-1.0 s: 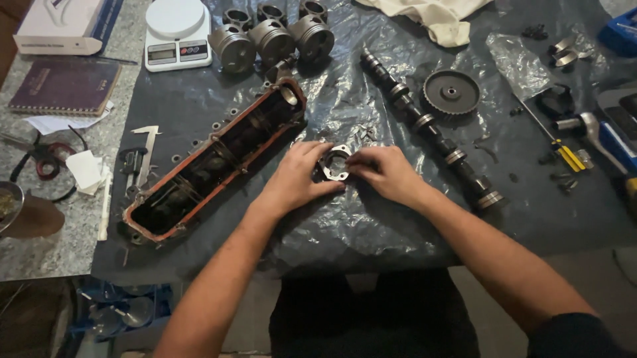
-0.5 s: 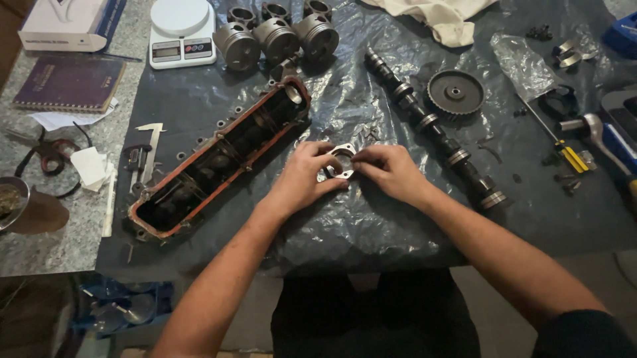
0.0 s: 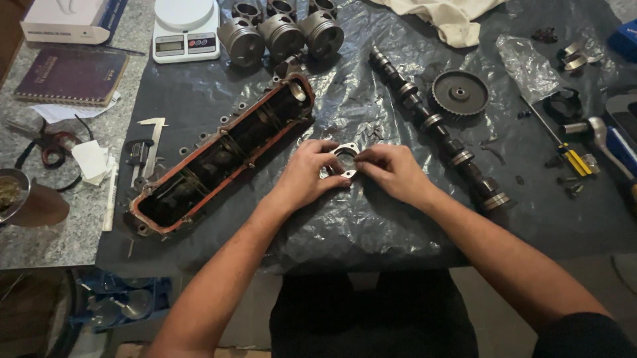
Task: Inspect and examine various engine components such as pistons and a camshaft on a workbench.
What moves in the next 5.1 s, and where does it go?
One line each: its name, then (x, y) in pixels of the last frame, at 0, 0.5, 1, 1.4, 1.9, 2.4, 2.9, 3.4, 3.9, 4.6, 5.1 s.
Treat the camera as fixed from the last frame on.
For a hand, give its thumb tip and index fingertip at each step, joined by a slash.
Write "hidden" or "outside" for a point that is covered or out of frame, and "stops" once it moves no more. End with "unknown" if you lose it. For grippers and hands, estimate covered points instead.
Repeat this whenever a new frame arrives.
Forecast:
left hand: (348, 183)/(338, 172) (348, 184)/(339, 174) (348, 184)/(339, 173) (349, 185)/(340, 174) (347, 186)/(340, 173) (347, 186)/(339, 176) (346, 188)/(340, 175) (347, 186)/(340, 175) (345, 186)/(339, 174) (345, 186)/(338, 175) (335, 189)/(339, 131)
right hand: (357, 167)/(352, 160) (358, 168)/(354, 161) (356, 173)/(350, 167) (359, 167)/(355, 161) (355, 176)/(352, 170) (355, 174)/(352, 169) (353, 175)/(352, 169) (356, 174)/(353, 168) (356, 175)/(354, 169) (351, 179)/(350, 171) (373, 170)/(368, 166)

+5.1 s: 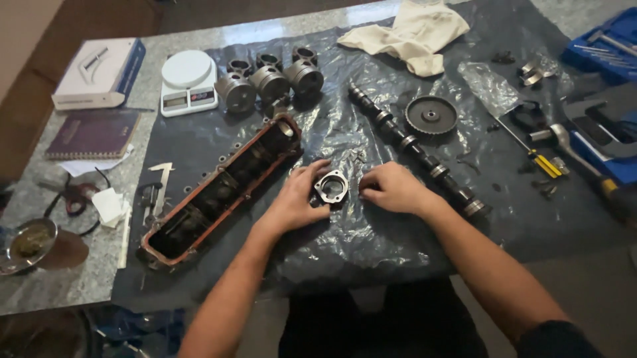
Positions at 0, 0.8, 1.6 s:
small silver metal flanged housing: (332, 187) (339, 173) (461, 179)
left hand: (329, 213)/(328, 160) (329, 183)/(328, 170) (313, 183)/(312, 175)
right hand: (363, 192)/(359, 190) (352, 176)/(350, 164) (465, 193)/(464, 185)

